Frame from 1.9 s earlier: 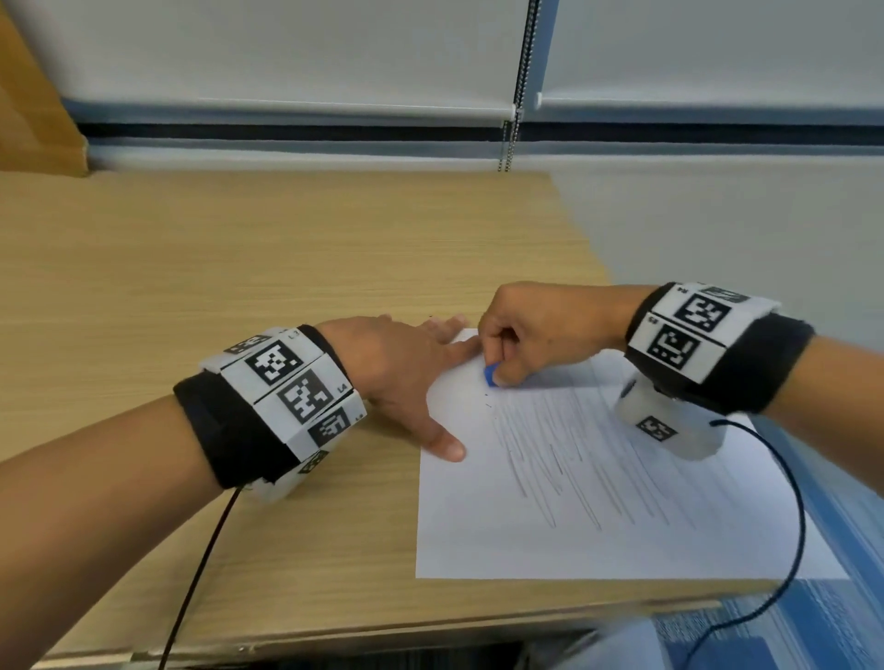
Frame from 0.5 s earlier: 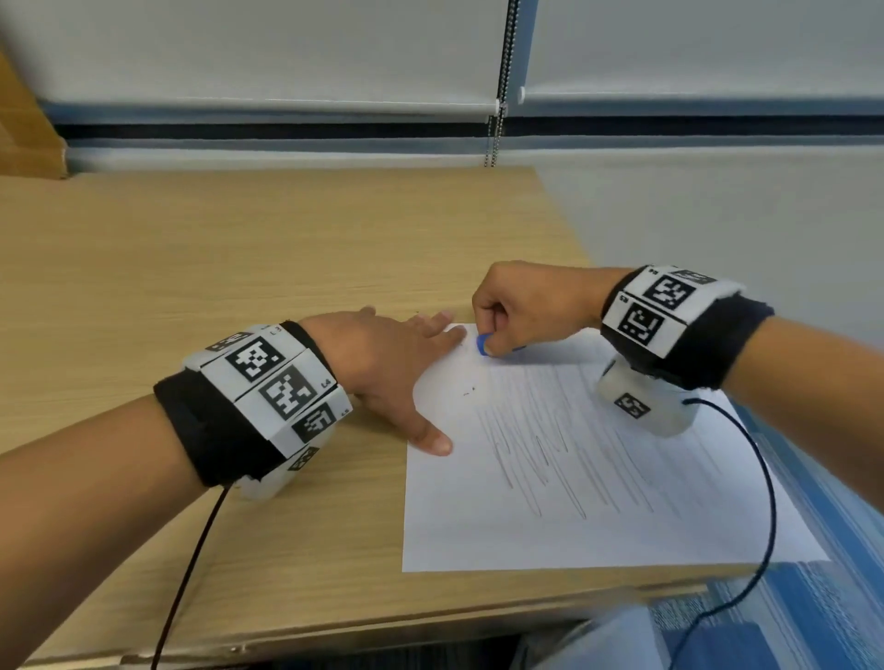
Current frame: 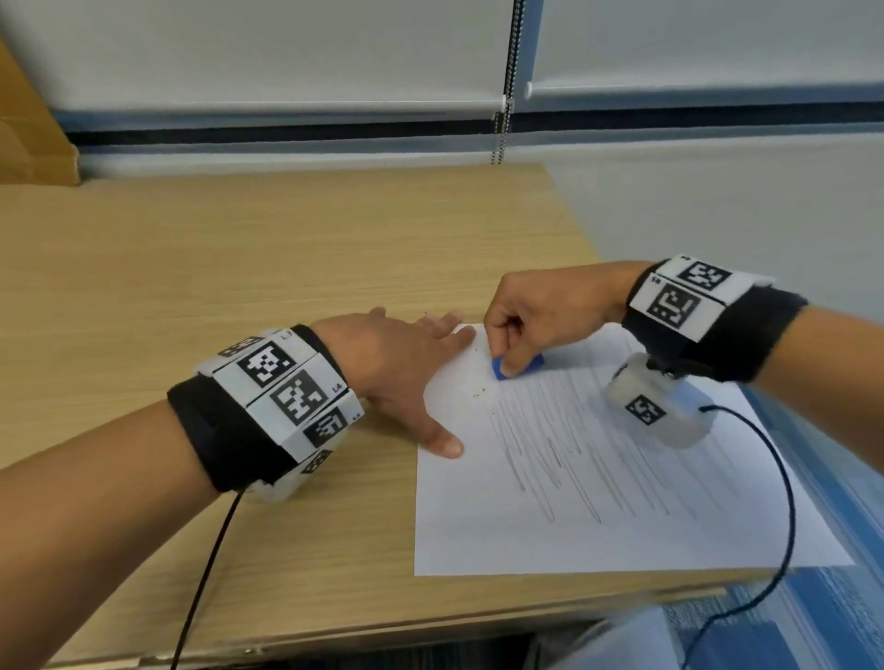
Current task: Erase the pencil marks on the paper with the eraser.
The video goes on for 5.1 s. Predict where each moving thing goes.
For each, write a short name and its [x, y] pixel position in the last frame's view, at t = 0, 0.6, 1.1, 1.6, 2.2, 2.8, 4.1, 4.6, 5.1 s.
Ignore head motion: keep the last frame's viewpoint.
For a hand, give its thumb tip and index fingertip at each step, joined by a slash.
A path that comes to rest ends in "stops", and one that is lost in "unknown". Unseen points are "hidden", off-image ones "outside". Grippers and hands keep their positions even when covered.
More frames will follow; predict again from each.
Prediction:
small blue eraser: [508, 366] [496, 363] [501, 330] [495, 375] [486, 402] [507, 432] [499, 405] [495, 390] [507, 427]
left hand: [456, 452]/[470, 325] [456, 453]/[481, 327] [455, 453]/[479, 326] [453, 453]/[482, 328] [454, 455]/[477, 336] [451, 454]/[479, 331] [447, 464]/[479, 331] [484, 493]/[489, 344] [490, 496]/[498, 356]
right hand: [498, 372]/[506, 366] [494, 365]/[503, 359] [498, 336]/[508, 333] [492, 379]/[503, 373] [481, 406]/[485, 398] [500, 438]/[503, 430] [494, 411]/[502, 405] [492, 396]/[496, 391] [504, 434]/[509, 426]

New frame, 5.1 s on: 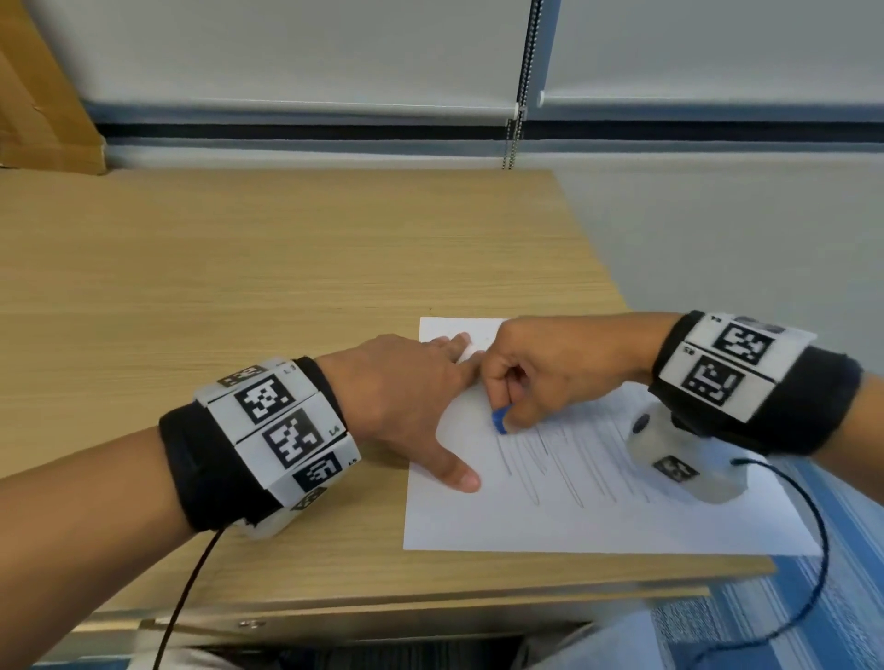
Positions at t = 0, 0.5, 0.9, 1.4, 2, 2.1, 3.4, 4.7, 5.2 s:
small blue eraser: [501, 420] [503, 399] [516, 447] [496, 407] [496, 419] [492, 388] [514, 419] [505, 434] [539, 496]
right hand: [498, 427]/[503, 419] [501, 409]/[509, 402] [506, 448]/[514, 439] [490, 421]/[500, 416] [492, 424]/[502, 422] [488, 399]/[499, 394] [504, 431]/[513, 425] [498, 443]/[505, 440] [533, 495]/[542, 489]

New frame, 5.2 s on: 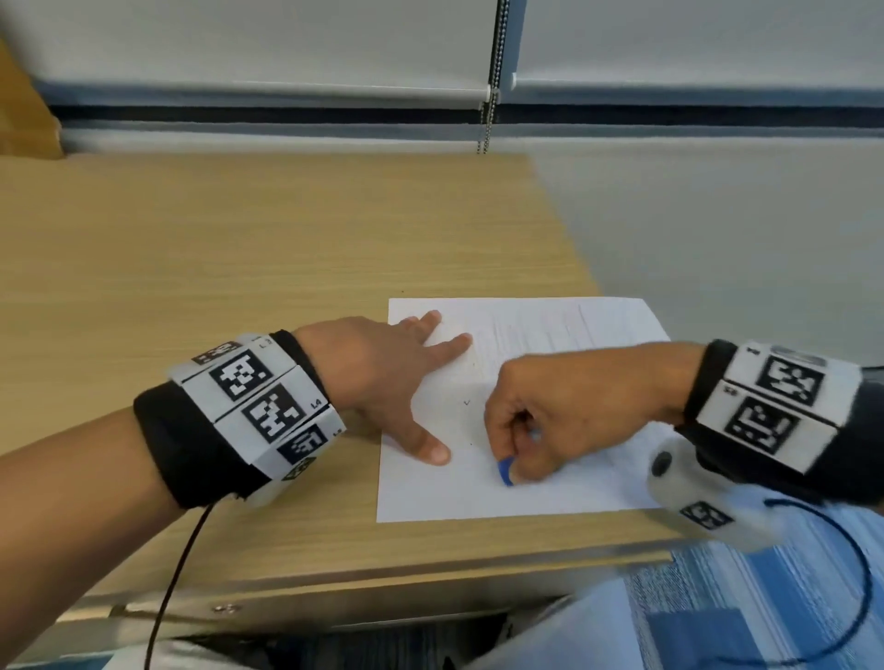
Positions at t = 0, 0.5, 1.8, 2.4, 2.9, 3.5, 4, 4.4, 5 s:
small blue eraser: [508, 470] [503, 427] [633, 495] [632, 493] [632, 493] [632, 453] [518, 300] [479, 319] [470, 307]
left hand: [443, 462]/[468, 330] [445, 461]/[462, 324] [446, 474]/[455, 357] [486, 443]/[491, 337] [487, 405]/[486, 325] [445, 400]/[437, 311] [443, 406]/[448, 313] [446, 400]/[453, 305] [439, 400]/[454, 300]
right hand: [502, 469]/[511, 463] [490, 438]/[501, 432] [607, 501]/[585, 452] [613, 502]/[569, 429] [604, 495]/[573, 434] [599, 465]/[591, 454] [506, 315]/[487, 305] [476, 316]/[464, 305] [469, 312]/[475, 302]

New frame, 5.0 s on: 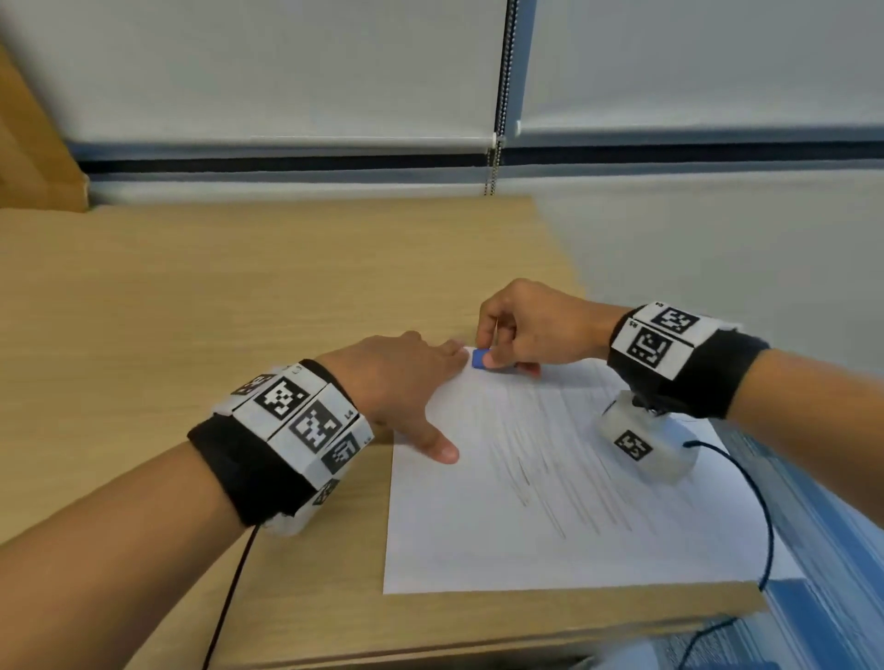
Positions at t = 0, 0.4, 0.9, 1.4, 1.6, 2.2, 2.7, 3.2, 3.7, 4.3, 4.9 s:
small blue eraser: [481, 358] [479, 403] [485, 369] [490, 392] [495, 366] [497, 377] [496, 381] [479, 402] [488, 397] [484, 416] [493, 444]
left hand: [451, 456]/[465, 348] [450, 455]/[468, 350] [453, 455]/[466, 349] [452, 458]/[462, 352] [450, 457]/[461, 350] [451, 457]/[482, 352] [453, 458]/[481, 353] [453, 455]/[474, 353] [451, 460]/[477, 353] [451, 458]/[475, 358] [449, 459]/[474, 350]
right hand: [480, 363]/[486, 352] [479, 401]/[480, 395] [482, 371]/[481, 368] [493, 393]/[490, 388] [497, 367]/[496, 365] [496, 372]/[495, 368] [492, 386]/[494, 379] [475, 397]/[474, 394] [484, 404]/[486, 402] [479, 416]/[477, 415] [493, 440]/[489, 440]

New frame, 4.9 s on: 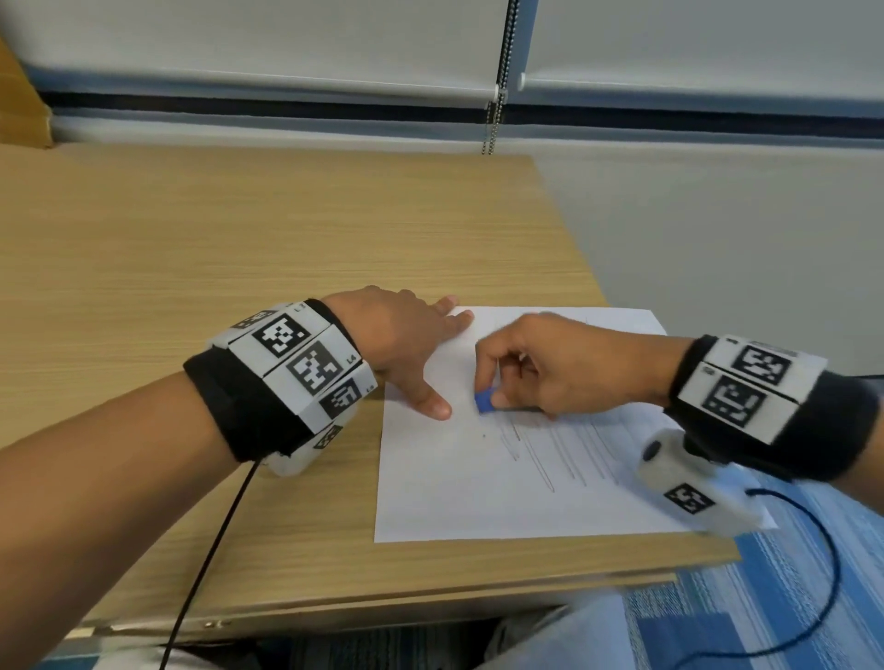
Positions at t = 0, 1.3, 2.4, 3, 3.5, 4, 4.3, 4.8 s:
small blue eraser: [485, 401] [494, 355] [486, 350] [503, 400] [512, 406] [522, 401] [523, 390] [525, 426]
left hand: [439, 417]/[467, 310] [438, 418]/[472, 312] [439, 415]/[473, 312] [439, 415]/[471, 310] [441, 416]/[472, 309] [476, 474]/[491, 339] stops
right hand: [485, 397]/[480, 397] [493, 361]/[496, 355] [485, 351]/[483, 345] [498, 396]/[498, 394] [512, 401]/[511, 399] [509, 405]/[514, 405] [516, 396]/[516, 397] [512, 426]/[519, 424]

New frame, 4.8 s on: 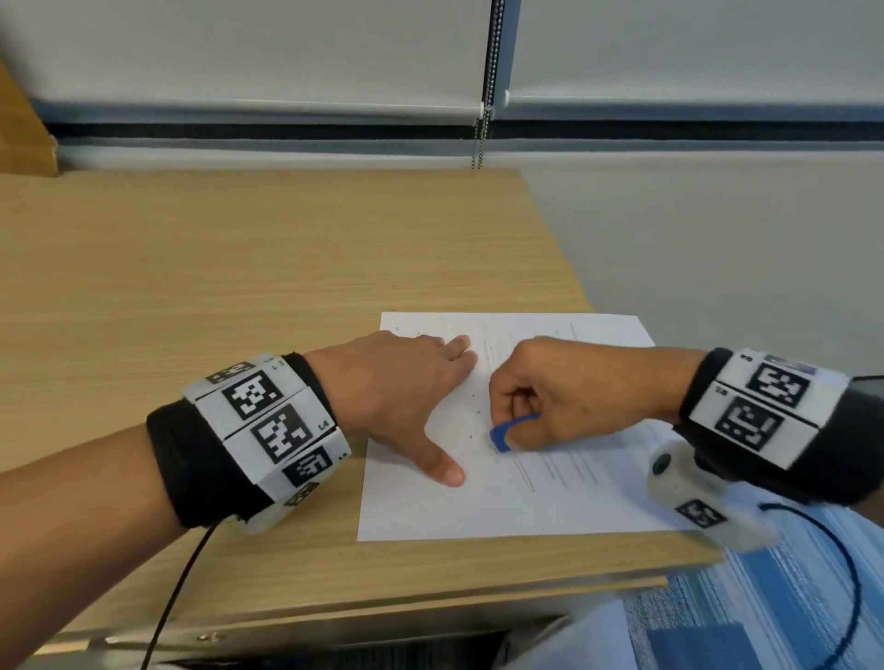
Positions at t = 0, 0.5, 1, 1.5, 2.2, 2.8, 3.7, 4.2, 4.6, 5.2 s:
small blue eraser: [508, 432] [494, 424] [490, 413] [490, 351] [513, 430] [598, 490] [598, 491] [599, 492] [599, 491] [593, 481]
left hand: [462, 481]/[479, 347] [462, 479]/[483, 352] [462, 480]/[483, 348] [459, 484]/[476, 343] [454, 488]/[463, 334] [485, 553]/[523, 413] [475, 504]/[503, 389] [514, 545]/[552, 437] [488, 431]/[478, 338] [454, 429]/[451, 324]
right hand: [496, 433]/[503, 430] [484, 438]/[487, 435] [480, 421]/[489, 419] [486, 352]/[494, 351] [509, 436]/[507, 434] [583, 493]/[567, 461] [581, 499]/[562, 450] [579, 505]/[576, 495] [579, 505]/[575, 496] [569, 486]/[562, 468]

